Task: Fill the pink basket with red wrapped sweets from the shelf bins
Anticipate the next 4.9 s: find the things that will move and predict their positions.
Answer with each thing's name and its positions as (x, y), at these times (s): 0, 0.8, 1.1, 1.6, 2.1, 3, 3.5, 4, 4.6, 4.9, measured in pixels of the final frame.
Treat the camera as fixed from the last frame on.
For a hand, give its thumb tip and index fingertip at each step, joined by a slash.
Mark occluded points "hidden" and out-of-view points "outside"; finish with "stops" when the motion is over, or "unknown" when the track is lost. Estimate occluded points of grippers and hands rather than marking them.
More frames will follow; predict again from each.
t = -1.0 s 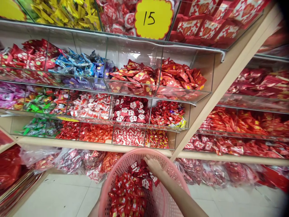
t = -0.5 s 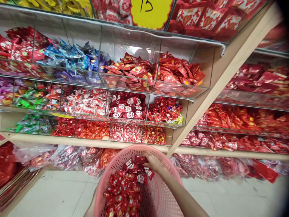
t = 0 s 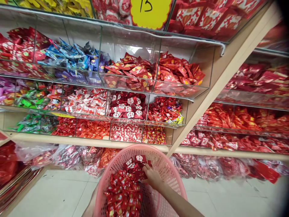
pink plastic basket: (140, 186) (132, 183) (129, 180) (134, 171) (134, 171) (132, 182) (133, 182) (134, 176) (135, 174) (135, 173)
red wrapped sweet: hidden hidden hidden hidden hidden (129, 150) (133, 174) hidden hidden hidden
left hand: (106, 173)/(110, 172) (100, 180)/(99, 172) (100, 170)/(100, 169) (114, 151)/(110, 152) stops
right hand: (144, 183)/(143, 172) (162, 168)/(162, 160) (158, 167)/(159, 158) (153, 151)/(151, 144) (133, 108)/(134, 108) (134, 148)/(132, 152) (133, 168)/(137, 171) (137, 163)/(137, 164) (137, 110)/(137, 109) (130, 113)/(136, 109)

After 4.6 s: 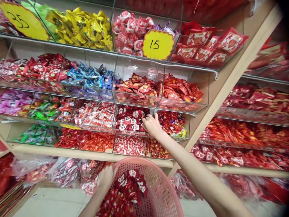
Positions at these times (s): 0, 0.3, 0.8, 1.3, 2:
right hand: (143, 123)/(143, 122) (136, 125)/(141, 122) (139, 125)/(139, 122) (141, 126)/(139, 117) (135, 130)/(130, 122)

